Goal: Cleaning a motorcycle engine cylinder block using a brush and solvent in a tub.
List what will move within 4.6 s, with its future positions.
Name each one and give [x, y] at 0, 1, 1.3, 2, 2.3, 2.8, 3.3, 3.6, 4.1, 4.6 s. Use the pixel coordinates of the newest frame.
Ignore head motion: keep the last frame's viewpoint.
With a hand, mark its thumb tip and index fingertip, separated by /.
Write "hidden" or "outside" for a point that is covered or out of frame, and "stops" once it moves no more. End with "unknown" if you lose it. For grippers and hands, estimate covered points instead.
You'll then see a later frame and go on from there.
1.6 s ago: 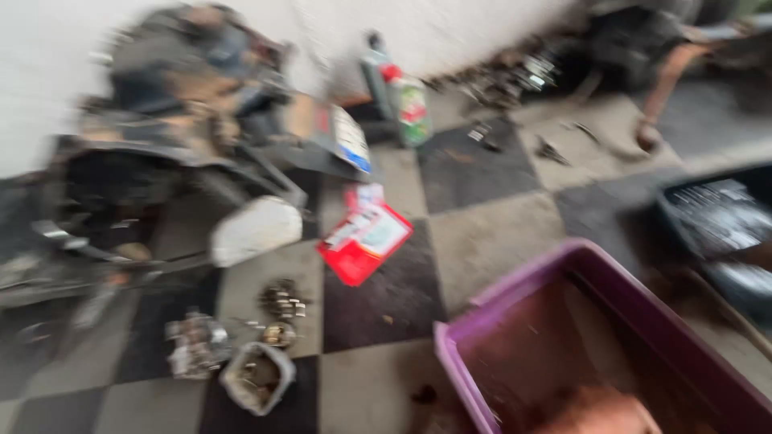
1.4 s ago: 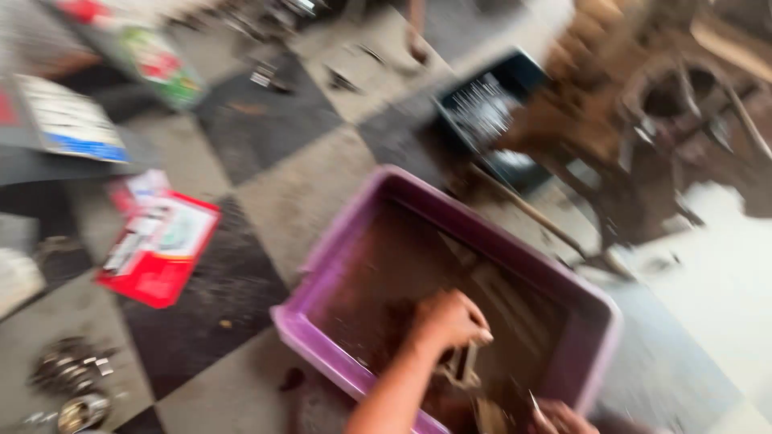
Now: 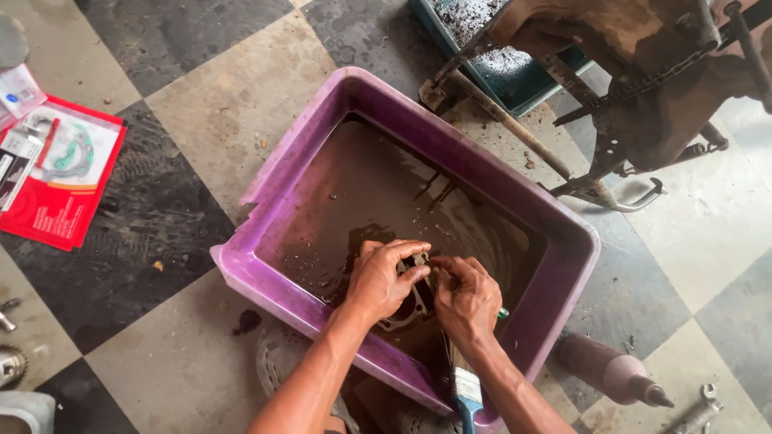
small green-handled screwdriver: [497, 311] [504, 319] [500, 316] [509, 316] [508, 313] [508, 313] [509, 322] [507, 324] [507, 323] [493, 292]
left hand: [429, 272]/[427, 246] [434, 276]/[431, 248] [434, 270]/[433, 249] [441, 274]/[434, 247] [443, 284]/[433, 247] [443, 282]/[433, 247] [442, 283]/[433, 247] [441, 286]/[432, 250] [442, 288]/[431, 249] [427, 283]/[380, 234]
right hand: [443, 271]/[436, 262] [453, 276]/[444, 267] [447, 277]/[442, 269] [451, 276]/[446, 270] [452, 273]/[446, 268] [451, 272]/[444, 268] [452, 274]/[446, 269] [452, 278]/[444, 271] [453, 276]/[447, 269] [485, 283]/[477, 269]

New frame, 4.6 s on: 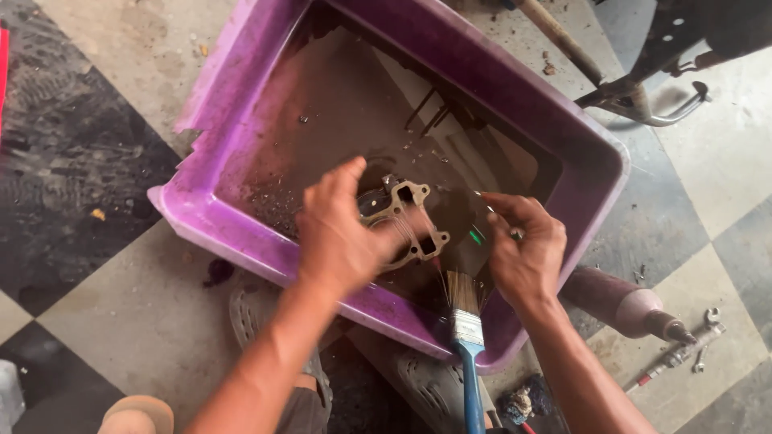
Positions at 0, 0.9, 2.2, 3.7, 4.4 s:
metal engine cylinder block: [399, 225] [421, 238] [412, 236] [413, 235] [417, 231]
small green-handled screwdriver: [504, 225] [537, 312] [486, 273] [479, 287] [473, 284]
left hand: [422, 219]/[367, 161] [448, 299]/[412, 172] [428, 295]/[425, 194] [427, 293]/[425, 193] [431, 285]/[422, 189]
right hand: [495, 215]/[485, 198] [513, 298]/[507, 282] [457, 264]/[442, 258] [446, 255]/[448, 267] [446, 259]/[441, 256]

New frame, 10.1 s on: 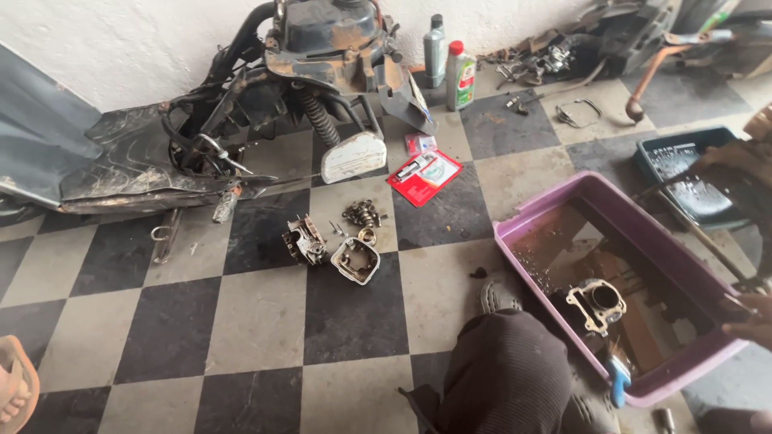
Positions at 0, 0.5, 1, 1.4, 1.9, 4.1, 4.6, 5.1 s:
metal engine cylinder block: [597, 304] [597, 304] [597, 304] [597, 304] [625, 229] [577, 222] [577, 222] [607, 228]
small green-handled screwdriver: [748, 310] [721, 297] [607, 329] [595, 331] [610, 311] hidden hidden hidden
right hand: [718, 325]/[721, 301] [697, 318]/[699, 298] [631, 350]/[607, 329] [598, 338]/[590, 316] [605, 306]/[599, 292] unknown

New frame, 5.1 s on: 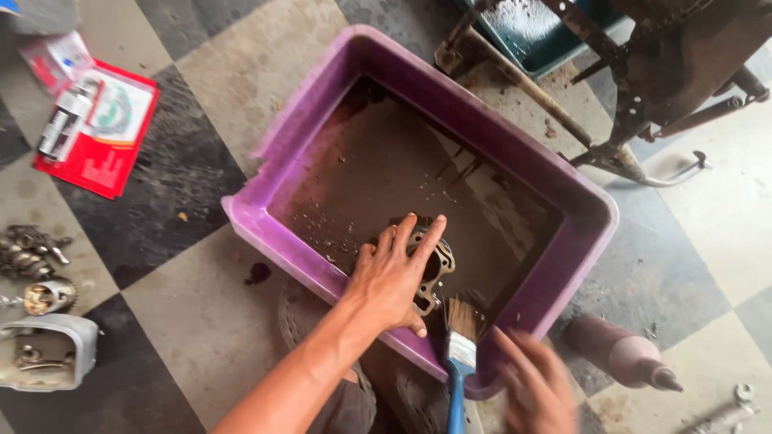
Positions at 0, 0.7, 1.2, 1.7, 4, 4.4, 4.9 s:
metal engine cylinder block: [425, 269] [417, 253] [415, 254] [417, 256] [395, 280] [395, 280] [423, 249]
blue-handled paintbrush: [461, 353] [470, 315] [509, 300] [552, 199] [543, 195] stops
blue-handled utility knife: hidden hidden hidden hidden [372, 412] [466, 316] [503, 268]
left hand: [422, 336]/[431, 216] [417, 318]/[417, 218] [417, 318]/[416, 220] [423, 319]/[415, 219] outside [445, 380]/[468, 368] [443, 284]/[400, 184]
right hand: [519, 381]/[510, 338] [480, 321]/[456, 269] [512, 317]/[489, 268] [549, 245]/[535, 213] [564, 379]/[531, 331] [505, 262]/[422, 275] [499, 266]/[492, 250]

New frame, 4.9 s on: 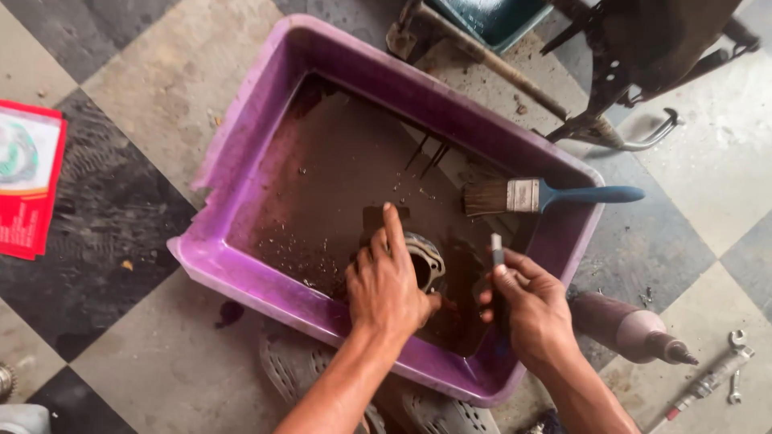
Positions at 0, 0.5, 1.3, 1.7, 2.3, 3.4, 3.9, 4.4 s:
metal engine cylinder block: [413, 268] [406, 248] [403, 249] [404, 248] [407, 248] [406, 245] stops
blue-handled utility knife: [498, 272] [489, 268] [462, 262] [461, 266] [466, 280] stops
left hand: [439, 301]/[377, 206] [391, 287]/[421, 174] [401, 300]/[412, 203] [402, 300]/[411, 203] [397, 297]/[416, 207] [398, 297]/[416, 206] stops
right hand: [493, 272]/[484, 254] [493, 275]/[480, 265] [450, 260]/[444, 250] [440, 255]/[442, 249] [440, 264]/[443, 261] stops

